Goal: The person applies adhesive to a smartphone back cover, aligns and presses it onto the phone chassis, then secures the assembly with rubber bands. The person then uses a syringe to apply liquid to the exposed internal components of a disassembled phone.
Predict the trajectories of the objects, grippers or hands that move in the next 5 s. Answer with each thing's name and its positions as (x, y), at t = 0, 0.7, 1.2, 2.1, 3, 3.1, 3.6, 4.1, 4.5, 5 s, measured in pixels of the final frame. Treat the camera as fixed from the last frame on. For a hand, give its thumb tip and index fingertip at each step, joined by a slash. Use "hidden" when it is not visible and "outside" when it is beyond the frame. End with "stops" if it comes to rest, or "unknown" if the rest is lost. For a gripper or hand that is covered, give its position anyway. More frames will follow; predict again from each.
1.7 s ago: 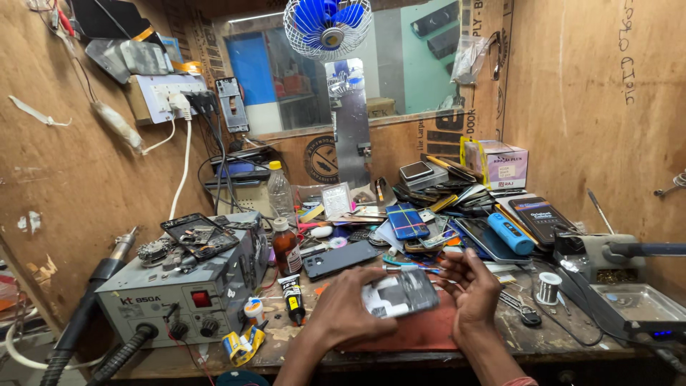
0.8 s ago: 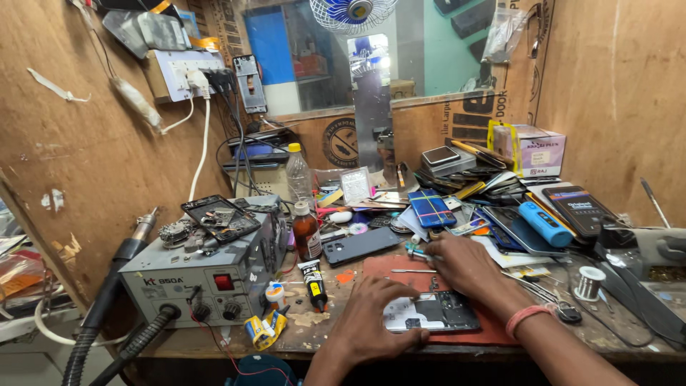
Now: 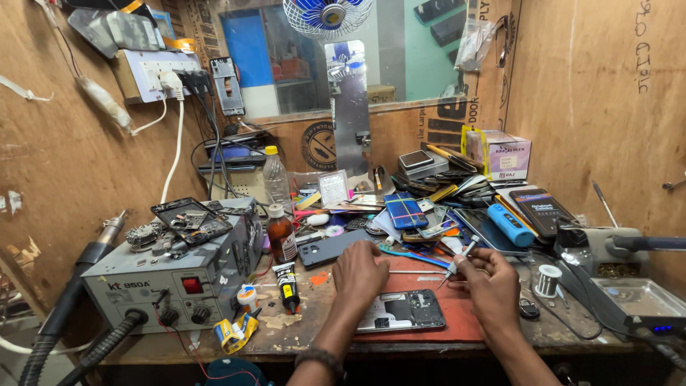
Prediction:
precision screwdriver: (458, 261) (445, 270) (445, 262) (430, 265) (413, 266) (410, 264) (419, 264) (416, 264) (415, 260) (414, 259)
left hand: (387, 259)/(380, 256) (460, 311)/(445, 279) (389, 329)/(378, 283) (390, 336)/(375, 288) (388, 337)/(374, 295) (388, 338)/(374, 295) (388, 337)/(373, 298) (387, 338)/(373, 295) (390, 334)/(371, 275) (390, 333)/(370, 279)
right hand: (461, 255)/(464, 253) (447, 263)/(476, 239) (450, 260)/(461, 227) (434, 267)/(446, 231) (412, 268)/(420, 230) (407, 268)/(417, 232) (432, 261)/(427, 224) (431, 266)/(421, 221) (424, 261)/(419, 221) (424, 267)/(416, 218)

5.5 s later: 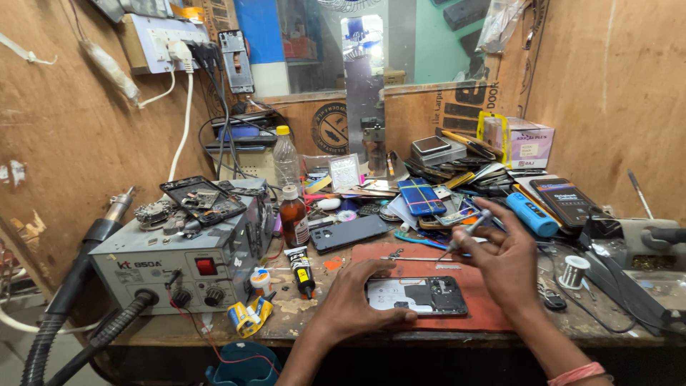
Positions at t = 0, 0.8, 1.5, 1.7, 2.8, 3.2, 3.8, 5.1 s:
precision screwdriver: (462, 236) (470, 238) (475, 245) (479, 254) (454, 262) (456, 264) stops
left hand: (410, 318)/(391, 268) (390, 257)/(382, 258) (356, 252)/(360, 247) (411, 301)/(401, 273) (419, 321)/(409, 290) (418, 320)/(402, 279) stops
right hand: (460, 236)/(476, 201) (467, 235)/(488, 206) (473, 238)/(492, 209) (475, 250)/(491, 219) (435, 271)/(444, 232) (449, 269)/(447, 227) (468, 273)/(465, 226) (461, 271)/(454, 227)

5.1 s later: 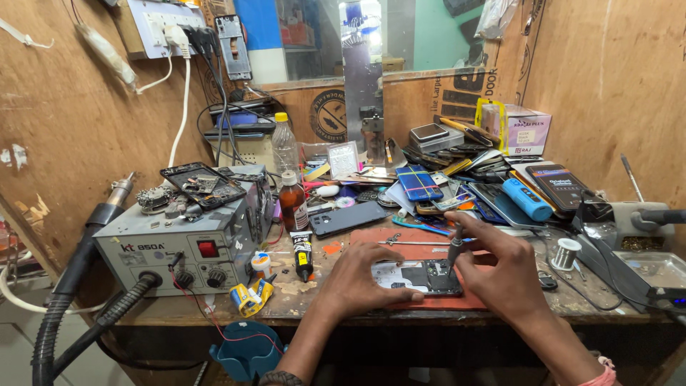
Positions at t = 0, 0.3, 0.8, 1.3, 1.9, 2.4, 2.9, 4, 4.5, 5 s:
precision screwdriver: (456, 246) (455, 244) (458, 243) (458, 246) (461, 243) (461, 242) (461, 241) (449, 240) (468, 229) (476, 236)
left hand: (416, 303)/(396, 265) (417, 304)/(396, 265) (416, 303)/(397, 264) (416, 304)/(395, 266) (416, 304)/(395, 265) (416, 305)/(395, 266) (418, 305)/(398, 264) (413, 270)/(409, 265) (369, 246)/(369, 240) (359, 251)/(362, 245)
right hand: (456, 252)/(450, 209) (453, 248)/(449, 205) (454, 248)/(456, 206) (464, 244)/(458, 205) (457, 250)/(459, 207) (459, 251)/(460, 208) (457, 253)/(460, 206) (447, 247)/(454, 207) (470, 231)/(485, 198) (474, 234)/(490, 199)

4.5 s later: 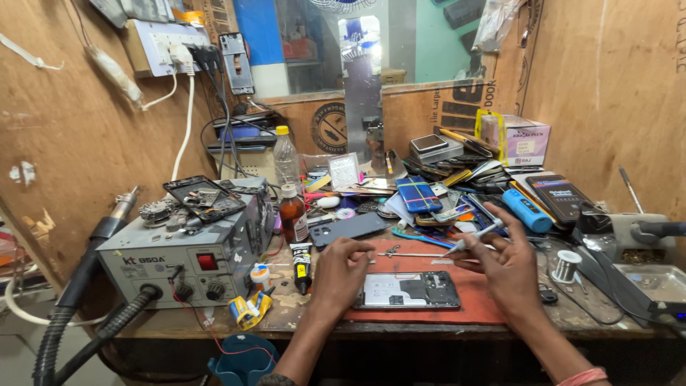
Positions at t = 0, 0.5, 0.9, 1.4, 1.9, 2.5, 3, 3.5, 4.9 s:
precision screwdriver: (469, 239) (478, 246) (468, 249) (466, 250) (458, 244) stops
left hand: (370, 256)/(370, 250) (361, 260)/(363, 255) (408, 294)/(394, 267) (413, 316)/(396, 280) stops
right hand: (471, 240)/(486, 207) (475, 244)/(491, 208) (464, 245)/(481, 207) (460, 246)/(474, 210) (440, 246)/(455, 215) (442, 242)/(442, 207) (451, 248)/(448, 206) (453, 246)/(455, 205) (451, 250)/(457, 209)

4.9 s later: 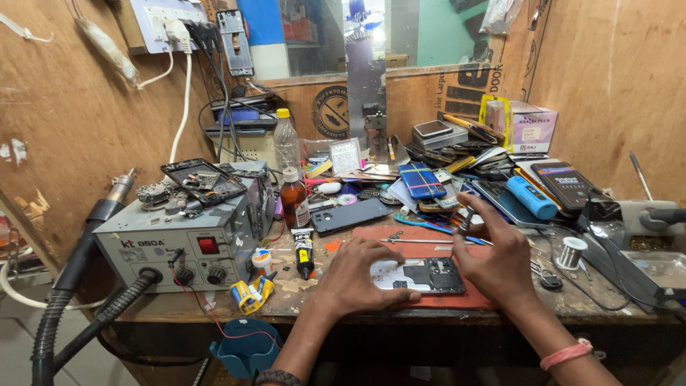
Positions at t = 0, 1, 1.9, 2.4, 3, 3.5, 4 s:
precision screwdriver: (462, 229) (463, 235) (472, 228) (474, 225) (433, 240) (471, 231) (468, 231)
left hand: (416, 300)/(398, 264) (415, 301)/(398, 267) (415, 289)/(396, 265) (414, 287)/(397, 263) (402, 266)/(397, 259) (368, 249)/(366, 247) (402, 272)/(389, 252)
right hand: (455, 236)/(463, 195) (470, 233)/(468, 196) (468, 229)/(483, 199) (468, 225)/(482, 194) (445, 238)/(448, 225) (475, 229)/(490, 201) (462, 234)/(476, 197)

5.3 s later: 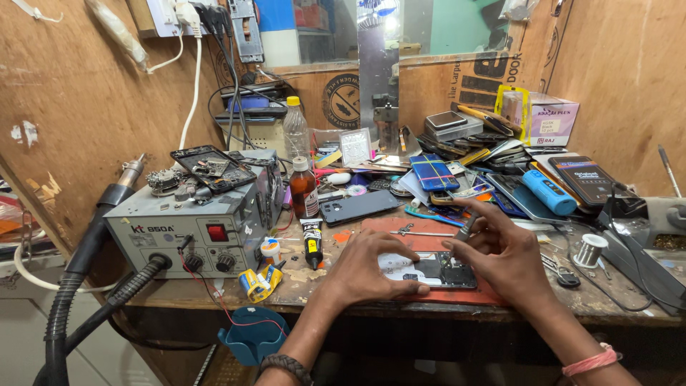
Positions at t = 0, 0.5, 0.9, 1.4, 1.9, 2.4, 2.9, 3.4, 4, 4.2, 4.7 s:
right hand: (448, 247)/(457, 199) (440, 238)/(447, 204) (443, 243)/(438, 201) (441, 237)/(437, 194) (444, 241)/(436, 195) (460, 240)/(457, 192) (457, 242)/(460, 196) (457, 243)/(460, 192) (454, 243)/(459, 193) (450, 242)/(457, 194) (452, 243)/(453, 193)

